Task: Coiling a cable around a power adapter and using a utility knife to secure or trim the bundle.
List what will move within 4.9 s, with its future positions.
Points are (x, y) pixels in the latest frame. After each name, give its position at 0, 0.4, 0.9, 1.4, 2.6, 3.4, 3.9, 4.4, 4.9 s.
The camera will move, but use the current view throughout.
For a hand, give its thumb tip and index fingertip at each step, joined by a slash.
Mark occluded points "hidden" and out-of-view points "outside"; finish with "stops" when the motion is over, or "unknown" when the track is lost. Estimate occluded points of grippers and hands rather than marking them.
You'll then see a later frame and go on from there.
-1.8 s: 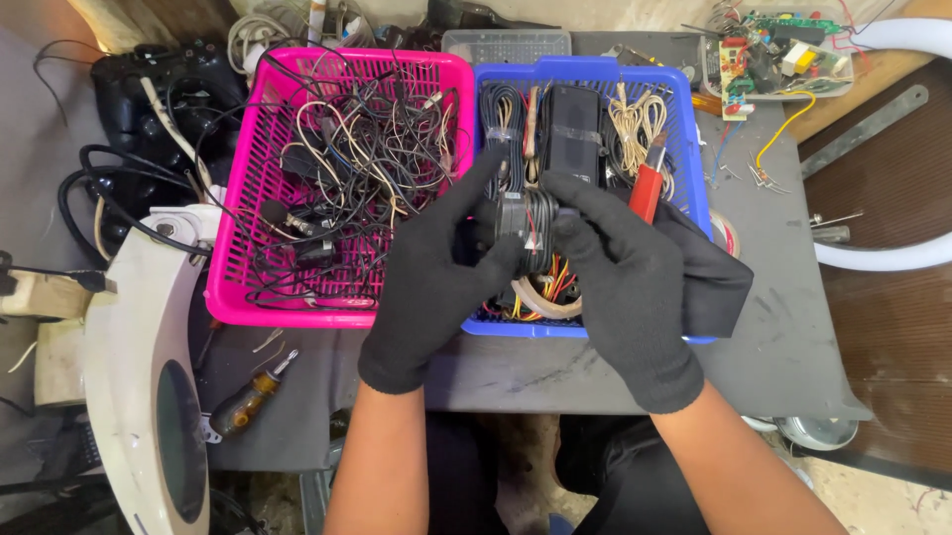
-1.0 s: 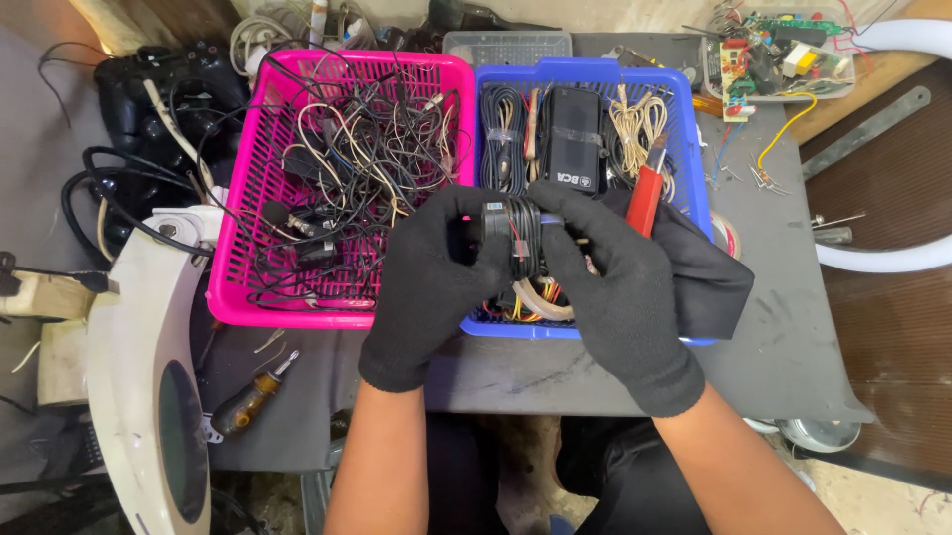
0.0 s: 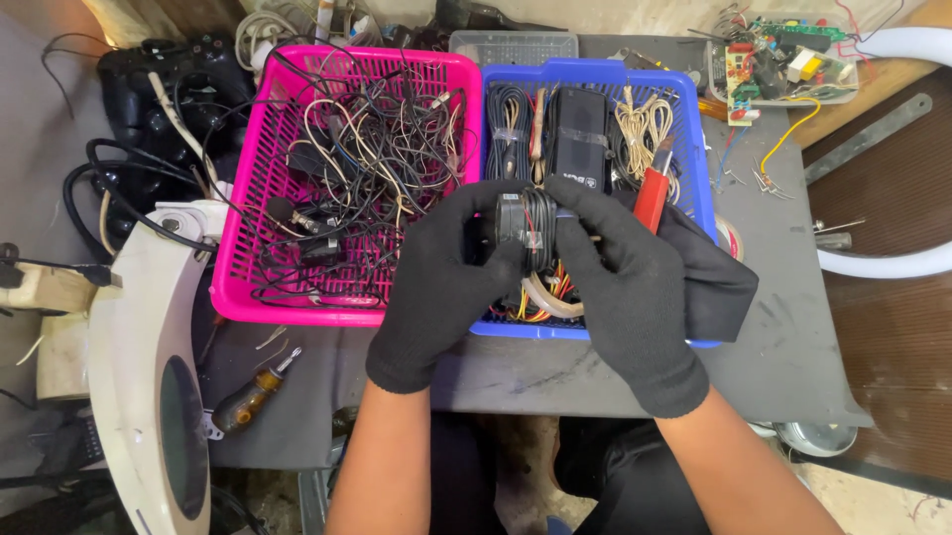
black power adapter with wound cable: (527, 226) (521, 222) (537, 187) (527, 178) (516, 185) (523, 194) (506, 187) (515, 195) (514, 196)
left hand: (510, 250)/(521, 190) (535, 235)/(522, 190) (535, 231)/(508, 147) (519, 215)/(500, 148) (524, 209)/(505, 154) (537, 215)/(510, 160) (497, 191)/(509, 208) (497, 193)/(515, 210) (507, 195)/(520, 181)
right hand: (569, 225)/(554, 182) (563, 229)/(548, 187) (581, 210)/(614, 136) (545, 223)/(530, 224) (552, 213)/(538, 242) (556, 223)/(541, 219) (571, 214)/(532, 223) (551, 223)/(536, 200) (550, 222)/(537, 227)

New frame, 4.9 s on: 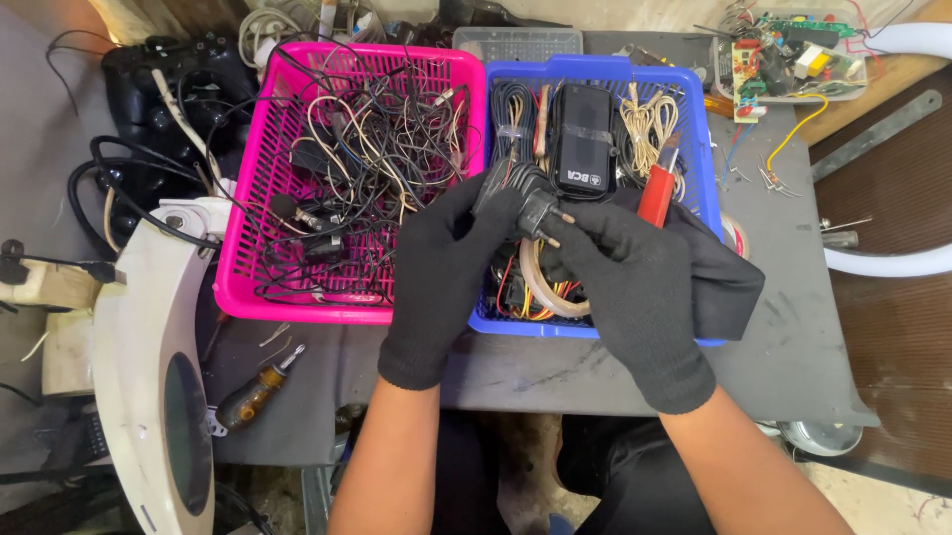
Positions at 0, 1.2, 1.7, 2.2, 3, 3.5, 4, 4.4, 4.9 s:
black power adapter with wound cable: (519, 196) (532, 184) (526, 193) (639, 169) (709, 143) (720, 132) (772, 127) (702, 147) (715, 122)
black cloth: (718, 279) (718, 279) (718, 279) (718, 279) (718, 279) (673, 269) (675, 248) (660, 238) (604, 201)
red utility knife: (657, 192) (657, 192) (657, 192) (657, 192) (657, 192) (669, 194) (645, 164) (664, 140) (606, 104)
left hand: (512, 195)/(525, 181) (530, 229)/(496, 142) (507, 215)/(491, 169) (524, 222)/(510, 156) (699, 290)/(666, 204) (648, 260)/(649, 207) (608, 236)/(609, 239) (614, 243)/(619, 219) (562, 214)/(562, 154)
right hand: (555, 222)/(542, 228) (569, 212)/(541, 216) (532, 235)/(557, 165) (651, 186)/(641, 147) (734, 167)/(701, 170) (705, 180)/(692, 159) (758, 178)/(729, 169) (716, 175)/(679, 164) (727, 156)/(680, 154)

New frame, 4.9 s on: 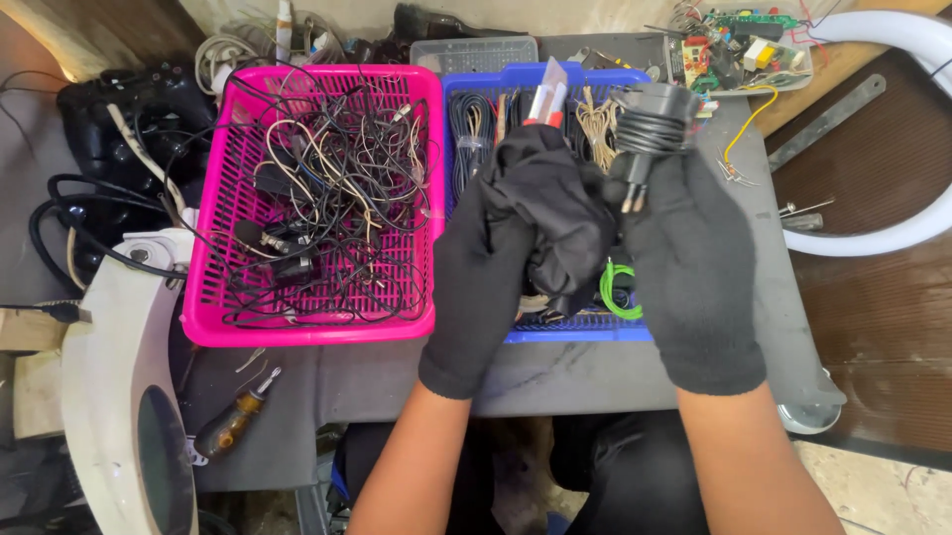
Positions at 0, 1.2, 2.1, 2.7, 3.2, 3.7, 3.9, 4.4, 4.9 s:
black power adapter with wound cable: (652, 125) (610, 238) (619, 246) (611, 266) (608, 260) (616, 242) (668, 198) (635, 230) (621, 228)
black cloth: (550, 208) (462, 194) stops
red utility knife: (546, 113) (431, 91) (441, 97) stops
left hand: (517, 222)/(513, 162) (401, 221)/(411, 188) (408, 220)/(425, 193) (410, 222)/(427, 191) (416, 225)/(426, 197) (437, 233)/(435, 216) (428, 230)/(426, 215) (407, 222)/(424, 193) (408, 219)/(418, 187)
right hand: (665, 158)/(624, 157) (642, 238)/(633, 213) (598, 271)/(605, 216) (600, 278)/(604, 263) (596, 280)/(596, 237) (599, 272)/(612, 209) (630, 227)/(672, 156) (612, 241)/(640, 201) (627, 255)/(628, 205)

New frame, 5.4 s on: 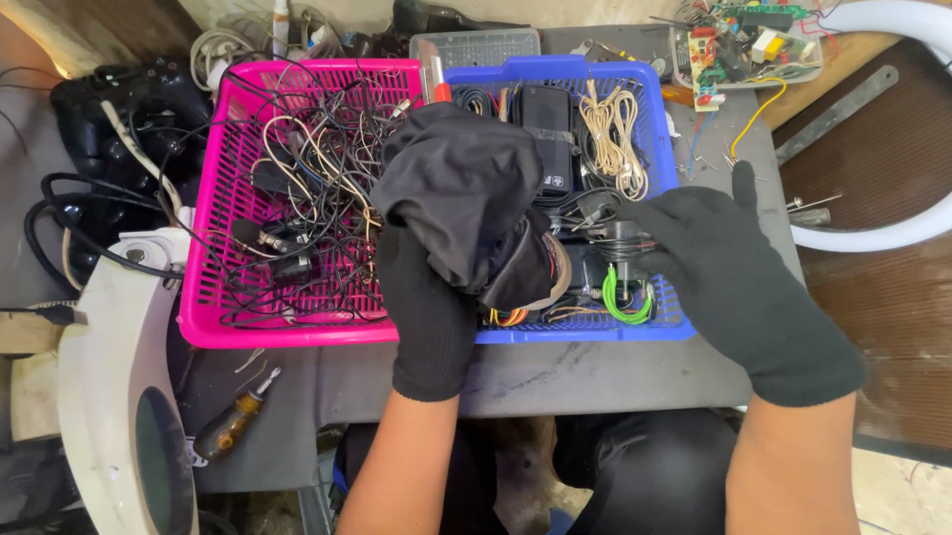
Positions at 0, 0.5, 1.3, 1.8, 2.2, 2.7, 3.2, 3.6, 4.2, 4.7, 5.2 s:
black cloth: (466, 196) (467, 196) (469, 193) (468, 196) (478, 198) (534, 197) (713, 161) (639, 222) (639, 275) (636, 260) (671, 240)
red utility knife: (439, 89) (441, 90) (443, 88) (443, 89) (451, 91) (515, 95) (468, 162) (419, 153) (446, 154) (447, 157) (469, 160)
left hand: (411, 217)/(419, 184) (408, 214)/(422, 181) (410, 213)/(426, 182) (408, 215)/(429, 186) (441, 220)/(440, 172) (513, 221)/(499, 152) (460, 215)/(451, 161) (428, 195)/(394, 136) (476, 198)/(435, 141) (476, 199)/(438, 142) (490, 202)/(455, 146)
right hand: (652, 249)/(616, 215) (634, 268)/(615, 221) (639, 256)/(630, 213) (628, 266)/(626, 205) (614, 261)/(589, 223) (496, 275)/(521, 206) (725, 194)/(729, 163) (678, 199)/(682, 230) (702, 237)/(649, 195) (628, 312)/(634, 226) (723, 242)/(684, 204)

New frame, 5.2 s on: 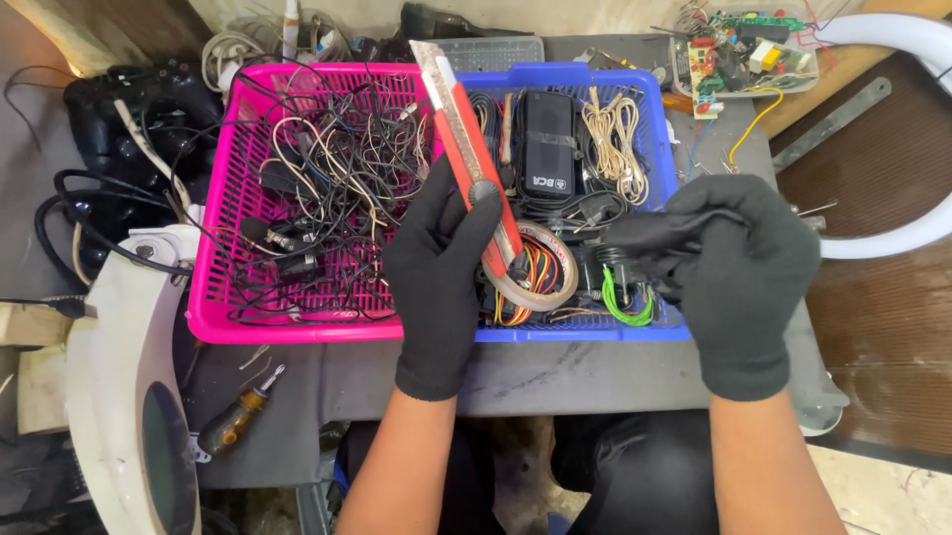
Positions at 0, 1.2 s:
black cloth: (666, 241) (643, 294)
red utility knife: (472, 160) (622, 155)
left hand: (492, 201)/(457, 147) (491, 214)/(499, 175)
right hand: (716, 240)/(678, 204) (647, 182)/(638, 172)

